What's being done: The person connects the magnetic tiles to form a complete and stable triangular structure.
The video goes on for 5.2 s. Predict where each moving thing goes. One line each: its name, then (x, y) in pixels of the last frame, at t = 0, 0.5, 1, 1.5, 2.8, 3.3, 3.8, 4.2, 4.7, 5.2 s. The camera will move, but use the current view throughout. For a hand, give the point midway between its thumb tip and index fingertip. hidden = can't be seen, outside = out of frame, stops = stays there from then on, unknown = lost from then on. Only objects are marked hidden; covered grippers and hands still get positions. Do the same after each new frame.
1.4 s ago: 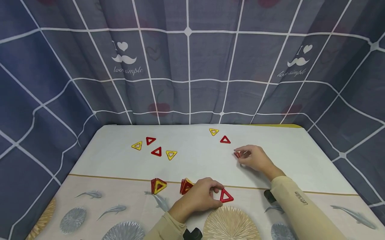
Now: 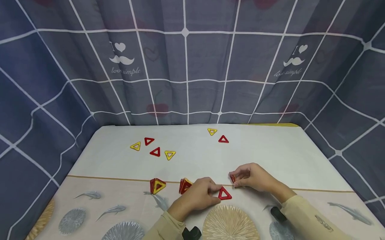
red triangular magnetic tile: (233, 178) (228, 189) (229, 191) stops
left hand: (221, 197) (221, 196) (220, 196) (220, 195) (218, 166) (220, 141) (223, 141) (223, 139) (224, 145) (229, 140)
right hand: (231, 182) (227, 193) (227, 197) stops

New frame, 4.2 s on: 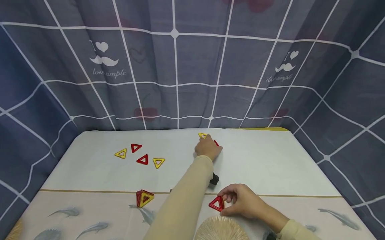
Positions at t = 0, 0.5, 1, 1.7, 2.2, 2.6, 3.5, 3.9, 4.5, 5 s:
red triangular magnetic tile: (216, 143) (215, 145) (220, 143) (226, 154) (211, 189) (208, 199) (212, 202) stops
left hand: (214, 144) (215, 151) (220, 146) (226, 157) (210, 193) (207, 202) (209, 204) (209, 203) (210, 201) (207, 200)

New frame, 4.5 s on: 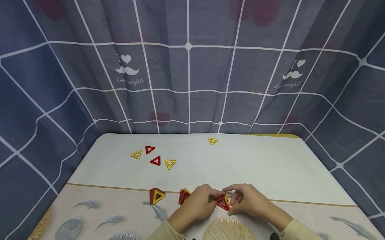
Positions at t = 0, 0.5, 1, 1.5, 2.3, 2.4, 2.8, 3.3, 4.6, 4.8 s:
yellow triangular magnetic tile: (212, 141) (212, 141) (212, 141) (212, 141) (212, 141) (212, 141) (212, 141) (214, 143) (217, 150) (217, 165)
left hand: (219, 200) (216, 200) (216, 198) (215, 188) (207, 143) (207, 143) (210, 145) (214, 146) (220, 155) (219, 169)
right hand: (224, 205) (227, 207) (225, 208) (228, 210) stops

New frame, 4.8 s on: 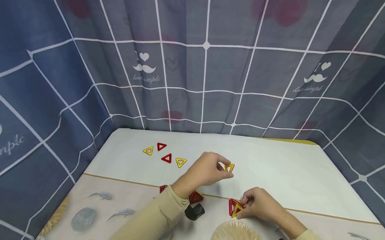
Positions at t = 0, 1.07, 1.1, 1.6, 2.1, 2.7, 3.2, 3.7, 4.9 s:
red triangular magnetic tile: (233, 208) (237, 207) (237, 207) (236, 206) (234, 206) (234, 206) (233, 206) (233, 207) (250, 179)
red triangular magnetic tile: (238, 210) (239, 209) (239, 209) (239, 207) (236, 205) (236, 207) (236, 207) (236, 208) (252, 179)
yellow triangular magnetic tile: (230, 168) (232, 202) (232, 202) (232, 204) (231, 204) (231, 205) (231, 205) (230, 205) (248, 177)
left hand: (232, 172) (232, 207) (233, 207) (235, 210) (235, 209) (234, 210) (234, 211) (229, 202) (171, 186)
right hand: (239, 215) (239, 214) (239, 215) (238, 213) (237, 212) (236, 212) (236, 213) (237, 213) (256, 182)

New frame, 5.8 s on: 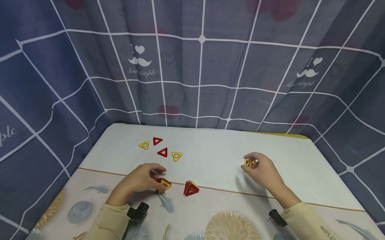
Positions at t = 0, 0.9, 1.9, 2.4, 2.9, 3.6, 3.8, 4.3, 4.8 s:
red and yellow tile pyramid: (163, 185) (163, 185) (188, 171) (201, 161) stops
mostly red tile pyramid: (191, 189) (189, 189) (209, 189) (216, 191) stops
yellow triangular magnetic tile: (176, 156) (176, 156) (176, 156) (176, 156) (176, 156) (177, 162) (179, 168) (179, 193) (181, 199)
left hand: (164, 182) (161, 187) (186, 174) (197, 160) (175, 156) (176, 165) (177, 170) (176, 194) (178, 202)
right hand: (242, 165) (190, 192) (211, 193) (219, 196) stops

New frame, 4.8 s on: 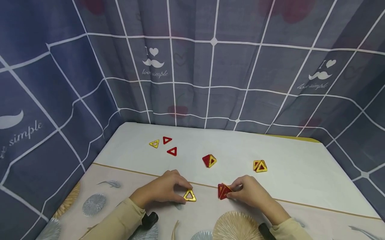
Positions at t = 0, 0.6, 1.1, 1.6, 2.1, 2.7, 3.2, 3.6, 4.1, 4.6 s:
red triangular magnetic tile: (173, 151) (173, 151) (173, 151) (173, 151) (173, 151) (173, 151) (173, 151) (176, 155) (188, 176) (190, 187)
left hand: (187, 199) (190, 196) (189, 194) (175, 156) (173, 150) (172, 152) (171, 153) (175, 158) (186, 180) (188, 190)

